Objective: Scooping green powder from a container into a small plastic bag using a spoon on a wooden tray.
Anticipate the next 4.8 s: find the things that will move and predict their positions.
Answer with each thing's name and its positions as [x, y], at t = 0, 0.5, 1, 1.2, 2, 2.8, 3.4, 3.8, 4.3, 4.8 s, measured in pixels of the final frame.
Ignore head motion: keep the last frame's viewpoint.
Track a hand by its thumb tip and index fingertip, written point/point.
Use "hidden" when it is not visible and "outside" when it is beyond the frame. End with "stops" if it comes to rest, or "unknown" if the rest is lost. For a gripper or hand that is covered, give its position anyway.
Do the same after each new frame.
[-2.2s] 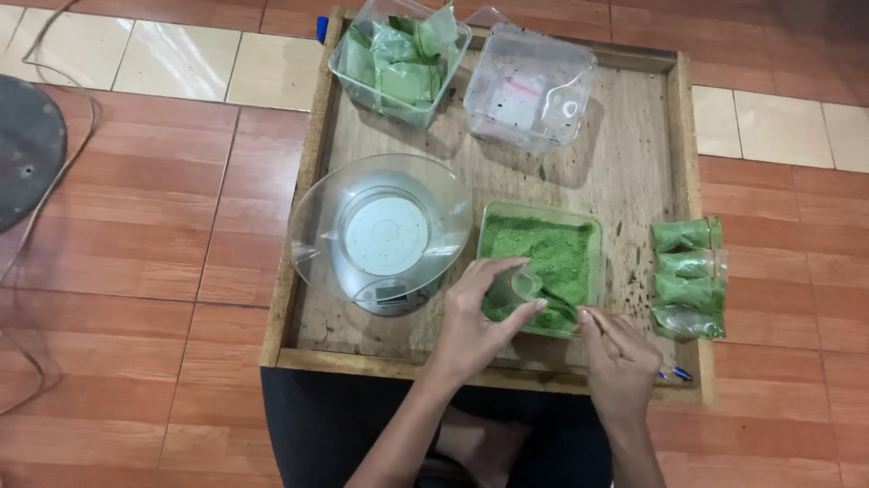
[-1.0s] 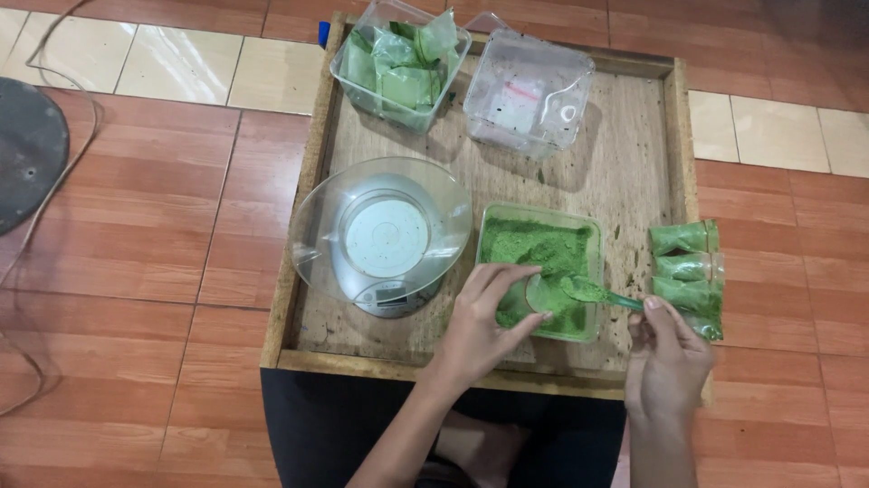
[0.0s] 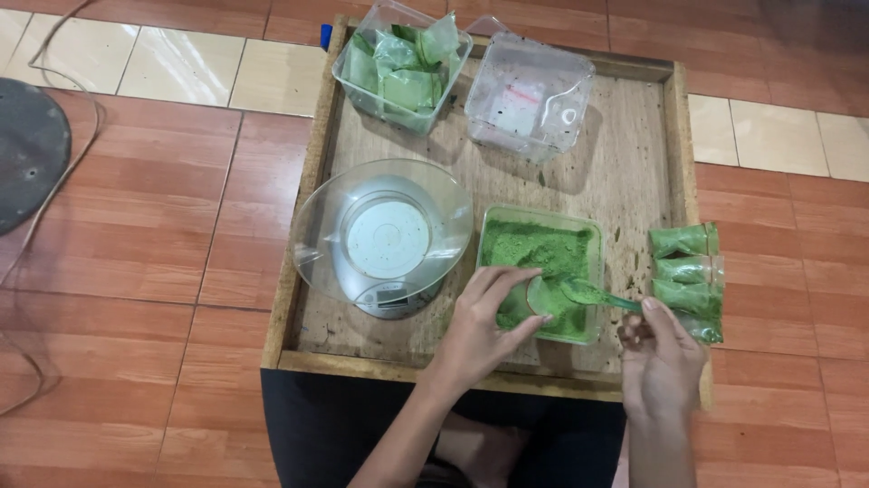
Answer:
green plastic spoon: [607, 300] [572, 313] [586, 306] [598, 293] [588, 298] [593, 296] [571, 310] [603, 282] [580, 297] [594, 292]
small clear plastic bag: [536, 297] [534, 298] [531, 297] [527, 287] [527, 288] [531, 293] [535, 297] [504, 275] [505, 279] [519, 289]
left hand: [543, 318]/[540, 269] [540, 320]/[542, 271] [542, 314]/[537, 270] [545, 310]/[531, 262] [546, 312]/[531, 262] [546, 316]/[534, 265] [544, 317]/[544, 272] [521, 292]/[516, 253] [529, 302]/[517, 255] [544, 314]/[532, 264]
right hand: [648, 306]/[645, 298] [591, 334]/[594, 317] [640, 326]/[637, 311] [634, 309]/[640, 299] [619, 307]/[619, 293] [632, 307]/[628, 293] [591, 334]/[592, 317] [635, 300]/[631, 296] [609, 304]/[610, 293] [627, 301]/[629, 287]

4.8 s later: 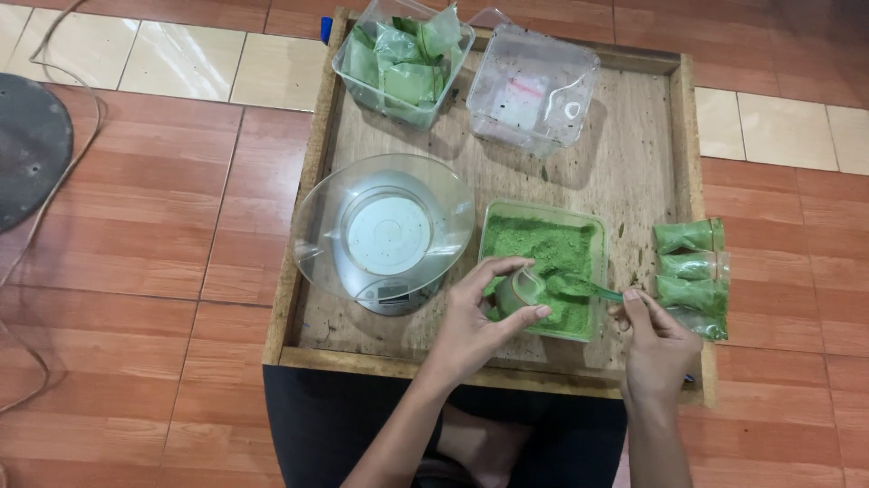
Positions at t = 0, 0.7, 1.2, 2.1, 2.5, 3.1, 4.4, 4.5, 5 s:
green plastic spoon: [596, 290] [628, 299] [622, 295] [588, 294] [593, 293] [596, 293] [572, 313] [574, 313] [582, 298]
small clear plastic bag: [520, 287] [538, 290] [531, 287] [509, 280] [520, 288] [530, 295] [537, 299] [535, 298] [490, 276]
left hand: [545, 313]/[534, 262] [549, 311]/[545, 262] [552, 305]/[539, 263] [534, 306]/[520, 256] [546, 315]/[532, 260] [552, 320]/[539, 266] [552, 321]/[549, 275] [553, 322]/[548, 274] [489, 275]/[501, 244]
right hand: [630, 300]/[633, 285] [676, 313]/[679, 299] [675, 315]/[675, 302] [623, 301]/[625, 288] [628, 301]/[632, 287] [630, 301]/[633, 287] [593, 338]/[593, 325] [599, 340]/[600, 323] [602, 315]/[604, 301]

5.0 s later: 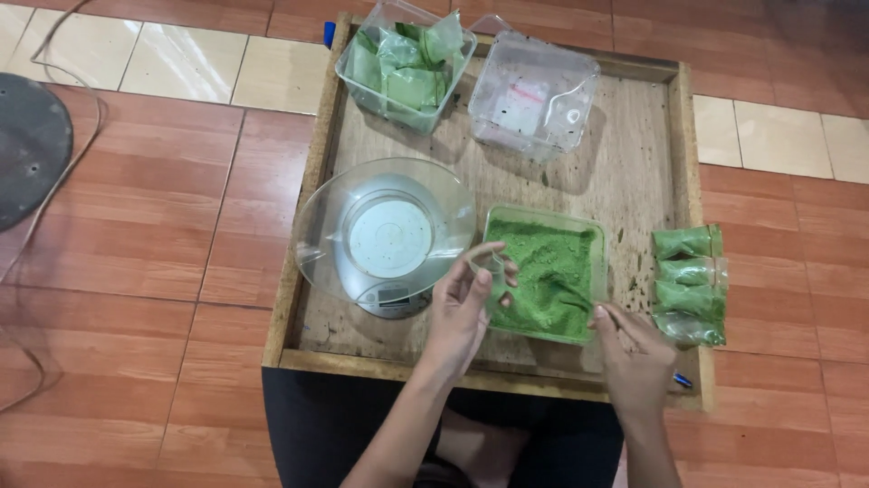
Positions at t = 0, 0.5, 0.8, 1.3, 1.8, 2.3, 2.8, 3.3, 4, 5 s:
green plastic spoon: [581, 300] [591, 303] [598, 300] [582, 298] [593, 301] [619, 301] [582, 304] [591, 300] [580, 296] [588, 310]
small clear plastic bag: [492, 277] [502, 281] [524, 293] [528, 295] [530, 295] [538, 297] [536, 295] [532, 289] [513, 283] [538, 297]
left hand: [490, 276]/[502, 245] [528, 302]/[516, 253] [550, 319]/[535, 263] [548, 323]/[535, 265] [548, 322]/[534, 266] [547, 319]/[545, 267] [543, 314]/[546, 269] [546, 308]/[543, 264] [536, 302]/[522, 258] [540, 318]/[545, 270]
right hand: [601, 317]/[603, 303] [622, 312]/[627, 298] [631, 307]/[633, 296] [613, 306]/[610, 300] [628, 310]/[629, 296] [665, 312]/[661, 302] [611, 329]/[614, 310] [639, 319]/[638, 304] [612, 304]/[612, 290] [629, 322]/[626, 310]

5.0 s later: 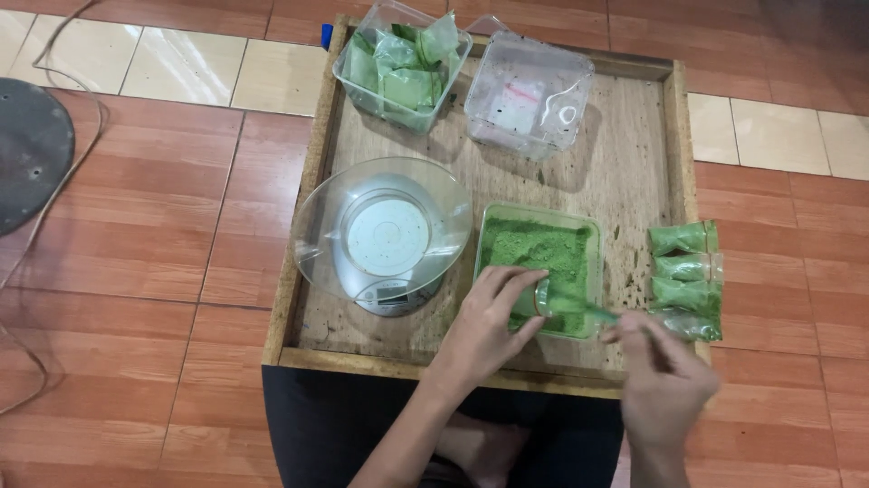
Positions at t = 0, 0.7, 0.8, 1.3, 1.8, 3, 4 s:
green plastic spoon: [587, 309] [571, 303] [571, 300] [587, 298] [594, 299] [570, 313] [578, 298]
small clear plastic bag: [536, 297] [512, 282] [512, 280] [521, 284] [526, 288] [534, 296] [514, 284]
left hand: [538, 318]/[543, 269] [532, 299]/[520, 257] [535, 297]/[521, 255] [537, 304]/[526, 261] [541, 310]/[532, 264] [542, 317]/[544, 271] [533, 306]/[521, 262]
right hand: [627, 321]/[625, 309] [593, 311]/[589, 308] [593, 310]/[595, 298] [623, 308]/[621, 294] [632, 307]/[627, 295] [598, 341]/[596, 326] [609, 310]/[606, 297]

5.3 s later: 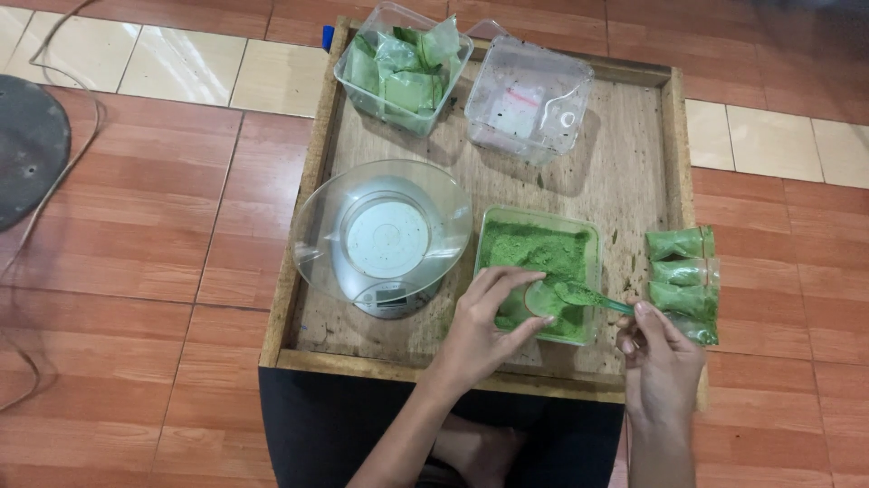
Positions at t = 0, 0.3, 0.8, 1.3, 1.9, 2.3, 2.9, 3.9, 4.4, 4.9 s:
green plastic spoon: [603, 302] [620, 305] [580, 313] [621, 300] [558, 310] [591, 308] [597, 306] [573, 319] [566, 308] [584, 303]
small clear plastic bag: [536, 300] [535, 300] [538, 302] [513, 292] [503, 287] [520, 298] [525, 301] [542, 308] [500, 284] [506, 283]
left hand: [547, 322]/[541, 274] [546, 317]/[545, 276] [545, 323]/[548, 278] [536, 312]/[524, 267] [522, 302]/[521, 262] [540, 319]/[531, 274] [549, 326]/[536, 274] [553, 325]/[553, 280] [527, 300]/[513, 258] [530, 303]/[515, 256]
right hand: [643, 312]/[637, 303] [668, 317]/[658, 309] [615, 332]/[617, 315] [658, 317]/[657, 302] [583, 326]/[583, 311] [624, 321]/[624, 306] [633, 319]/[630, 308] [603, 351]/[606, 332] [589, 320]/[595, 305] [620, 312]/[615, 302]

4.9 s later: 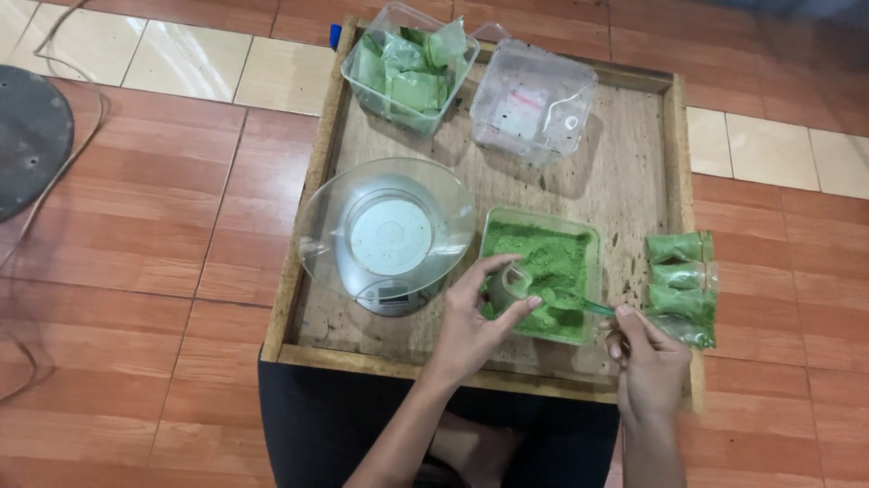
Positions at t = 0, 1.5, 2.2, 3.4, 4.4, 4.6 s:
green plastic spoon: [587, 305] [596, 312] [576, 307] [569, 316] [619, 310] [619, 320]
small clear plastic bag: [511, 283] [537, 298] [514, 286] [537, 301] [507, 275] [506, 274]
left hand: [535, 303]/[520, 256] [547, 320]/[539, 274] [537, 312]/[518, 262] [542, 323]/[547, 278] [513, 277]/[530, 250] [520, 281]/[529, 250]
right hand: [623, 314]/[618, 305] [640, 339]/[634, 333] [612, 314]/[607, 303] [589, 338]/[590, 325] [656, 329]/[652, 322] [654, 344]/[652, 334]

